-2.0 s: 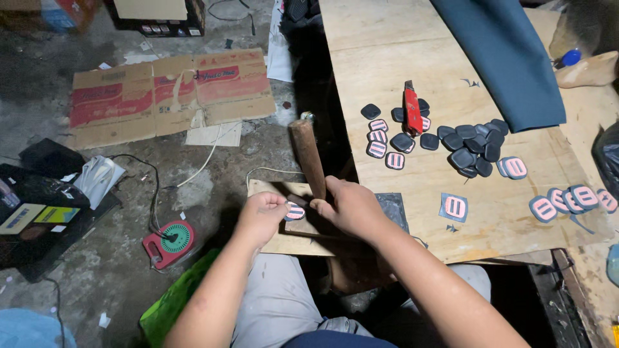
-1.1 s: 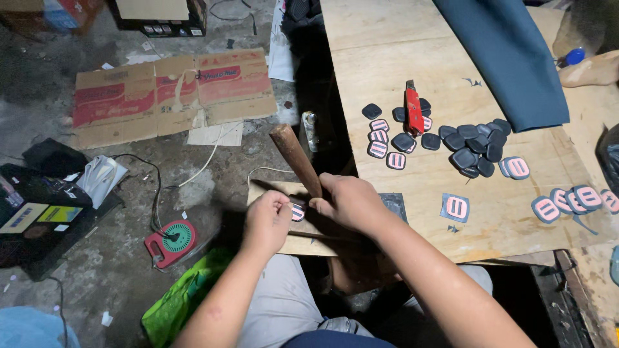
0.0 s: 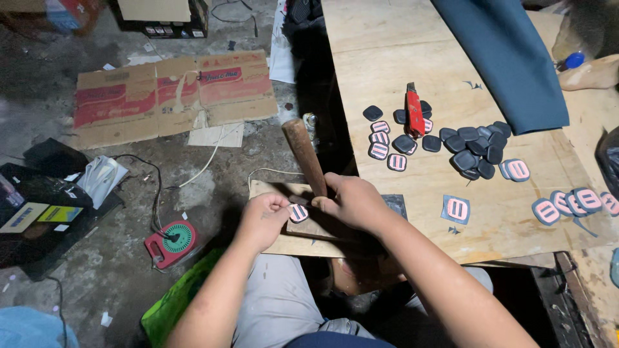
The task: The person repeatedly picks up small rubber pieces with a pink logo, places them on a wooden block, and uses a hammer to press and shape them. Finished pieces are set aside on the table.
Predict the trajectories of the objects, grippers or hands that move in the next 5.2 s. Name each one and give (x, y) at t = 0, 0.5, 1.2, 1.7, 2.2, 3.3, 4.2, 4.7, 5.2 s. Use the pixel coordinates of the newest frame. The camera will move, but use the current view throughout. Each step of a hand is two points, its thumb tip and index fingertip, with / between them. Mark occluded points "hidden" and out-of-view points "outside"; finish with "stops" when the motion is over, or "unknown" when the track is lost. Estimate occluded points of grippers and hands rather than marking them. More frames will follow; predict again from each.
wooden-handled hammer: (309, 164) (313, 162) (316, 172) (311, 175) (319, 171) (304, 171) (307, 172) (303, 173) (421, 220)
left hand: (293, 208)/(293, 207) (290, 208)/(290, 207) (291, 207)/(290, 209) (291, 205)/(287, 206) (293, 205)/(292, 205) (292, 213)/(292, 208) (294, 215)/(292, 210) (296, 215)/(291, 215) (305, 221)/(302, 213)
right hand: (315, 204)/(322, 188) (315, 205)/(324, 190) (316, 211)/(326, 197) (314, 211)/(324, 197) (317, 212)/(327, 198) (318, 208)/(327, 193) (321, 210)/(327, 194) (317, 211)/(320, 193) (393, 211)/(391, 189)

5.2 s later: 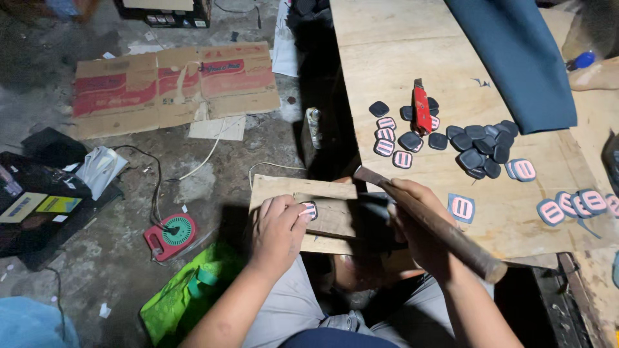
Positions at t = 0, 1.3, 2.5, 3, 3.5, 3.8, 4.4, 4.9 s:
wooden-handled hammer: (426, 218) (382, 223) (392, 229) (374, 239) (386, 242) (390, 246) (417, 241) (403, 253)
black rubber piece with pink logo: (309, 210) (340, 222) (339, 225) (340, 223) (342, 222) (342, 221) (338, 219) (347, 223)
left hand: (307, 217)/(305, 209) (337, 237)/(336, 229) (342, 241)/(337, 232) (346, 239)/(341, 225) (343, 239)/(339, 225) (345, 240)/(338, 226) (335, 218)/(337, 221) (343, 219)/(346, 218)
right hand: (397, 209)/(396, 187) (370, 243)/(375, 216) (381, 252)/(384, 229) (368, 255)/(373, 237) (373, 261)/(375, 238) (370, 262)/(371, 239) (415, 245)/(415, 218) (409, 252)/(400, 234)

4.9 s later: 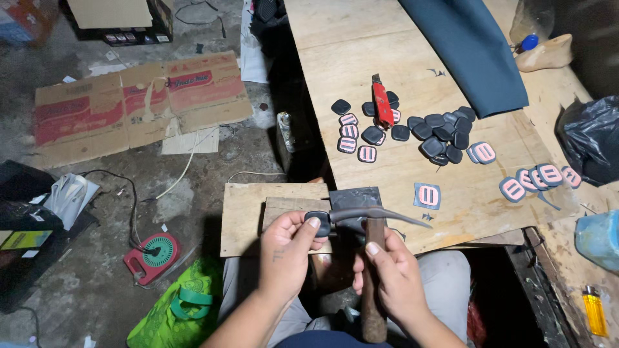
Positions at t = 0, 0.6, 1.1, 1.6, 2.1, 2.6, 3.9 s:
right hand: (380, 244)/(371, 228) (383, 245)/(374, 224) (384, 247)/(371, 233) (383, 245)/(366, 230) (371, 247)/(358, 237) (380, 238)/(364, 230) (374, 245)/(358, 239)

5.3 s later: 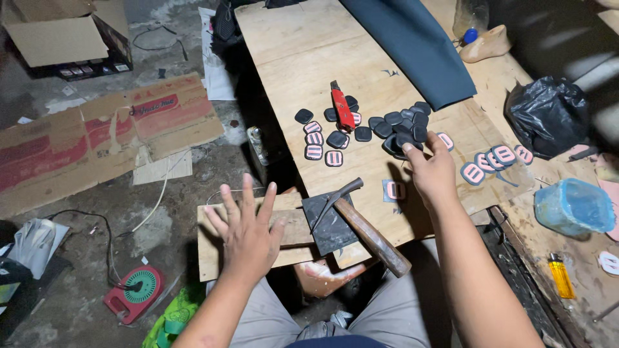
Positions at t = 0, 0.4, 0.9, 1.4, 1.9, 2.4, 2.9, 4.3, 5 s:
wooden-handled hammer: (360, 224) (360, 224) (360, 224) (360, 224) (360, 224) (360, 224) (360, 224) (324, 169) (242, 181)
gray-edged rubber piece with pink logo: (472, 174) (472, 174) (472, 174) (472, 174) (472, 174) (470, 172) (447, 182) (248, 227) (248, 227)
left hand: (282, 221)/(269, 189) (317, 307)/(345, 318) (337, 270)/(337, 312) (307, 336)/(352, 336) (191, 269)/(253, 198) (257, 236)/(249, 211) (270, 253)/(262, 227) (248, 221)/(248, 214) (247, 225)/(247, 222)
right hand: (408, 145)/(422, 130) (341, 299)/(297, 262) (318, 312)/(288, 260) (300, 328)/(268, 288) (355, 238)/(347, 192) (461, 178)/(479, 171) (441, 186)/(451, 181) (317, 195)/(330, 182) (263, 217)/(273, 198)

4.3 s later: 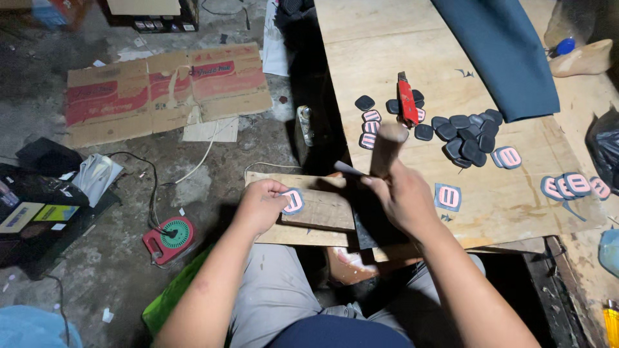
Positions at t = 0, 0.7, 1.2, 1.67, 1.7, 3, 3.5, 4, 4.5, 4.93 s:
wooden-handled hammer: (383, 159) (300, 156) (297, 147) (292, 151) (292, 151) (302, 156) (303, 161) (309, 155) (293, 161) (295, 159)
right hand: (367, 184)/(383, 174) (309, 195)/(322, 178) (306, 189)/(318, 171) (303, 191)/(315, 176) (302, 190)/(314, 175) (308, 197)/(319, 182) (311, 201)/(323, 186) (313, 197)/(325, 183) (309, 198)/(318, 181) (313, 196)/(321, 179)

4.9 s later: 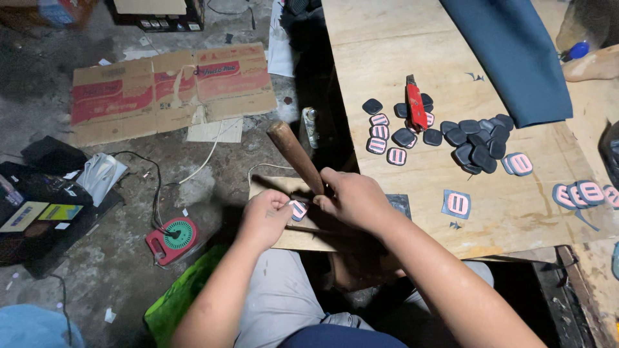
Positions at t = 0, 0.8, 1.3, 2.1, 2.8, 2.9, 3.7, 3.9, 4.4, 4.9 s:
wooden-handled hammer: (301, 163) (311, 162) (313, 161) (305, 170) (309, 158) (313, 166) (307, 157) (312, 159) (315, 167) (300, 171)
right hand: (318, 201)/(326, 183) (317, 204)/(327, 187) (316, 203)/(329, 188) (320, 206)/(330, 189) (317, 201)/(329, 188) (318, 206)/(331, 192) (314, 201)/(327, 188) (318, 203)/(329, 188) (321, 208)/(335, 195) (318, 208)/(328, 193)

